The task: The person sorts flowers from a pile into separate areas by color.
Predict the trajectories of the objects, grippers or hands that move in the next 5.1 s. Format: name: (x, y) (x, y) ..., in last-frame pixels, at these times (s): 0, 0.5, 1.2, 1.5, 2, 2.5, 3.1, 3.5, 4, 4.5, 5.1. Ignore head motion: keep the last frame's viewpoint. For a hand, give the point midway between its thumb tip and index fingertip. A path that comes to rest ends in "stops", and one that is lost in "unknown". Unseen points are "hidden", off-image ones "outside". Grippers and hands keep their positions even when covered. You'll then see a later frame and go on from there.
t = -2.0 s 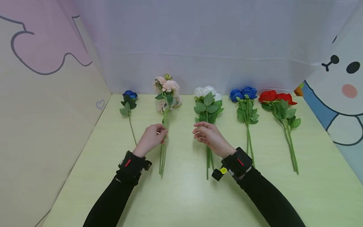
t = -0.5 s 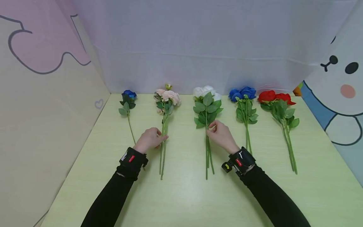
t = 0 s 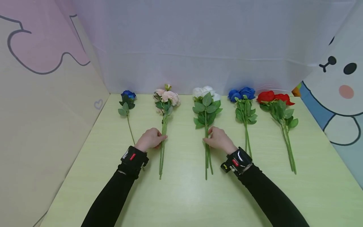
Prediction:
left hand: (164, 141) (162, 140) (162, 141) (161, 140) (153, 134) (138, 132) (128, 133) (130, 134) (132, 136) (130, 138) (130, 135)
right hand: (205, 137) (205, 135) (203, 135) (204, 130) (199, 127) (189, 127) (175, 128) (169, 130) (165, 134) stops

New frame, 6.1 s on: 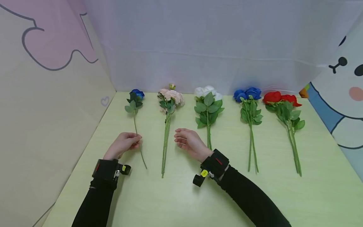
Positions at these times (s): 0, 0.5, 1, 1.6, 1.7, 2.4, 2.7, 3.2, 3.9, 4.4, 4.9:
single blue rose: (134, 113) (131, 102) (152, 92) (184, 93) (188, 94) (205, 105) (206, 105) (211, 105) (239, 100) (252, 101) (251, 106)
left hand: (140, 138) (142, 134) (158, 131) (184, 136) (188, 137) (207, 144) (209, 145) (209, 143) (172, 122) (164, 122) (163, 122)
right hand: (175, 132) (180, 131) (192, 126) (205, 119) (205, 118) (202, 119) (203, 119) (208, 119) (236, 116) (251, 116) (250, 120)

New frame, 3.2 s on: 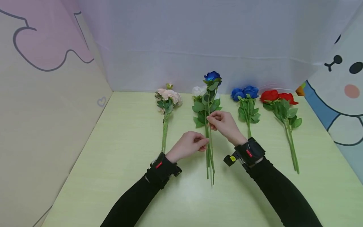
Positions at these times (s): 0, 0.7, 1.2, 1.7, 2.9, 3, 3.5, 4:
single blue rose: (209, 105) (237, 99) (250, 99) (249, 105) (249, 108) (249, 108) (243, 108) (241, 109)
left hand: (207, 142) (170, 122) (162, 122) (161, 123) (161, 126) (160, 126) (163, 131) (164, 131)
right hand: (207, 119) (234, 115) (249, 115) (248, 119) (247, 132) (247, 132) (243, 132) (242, 131)

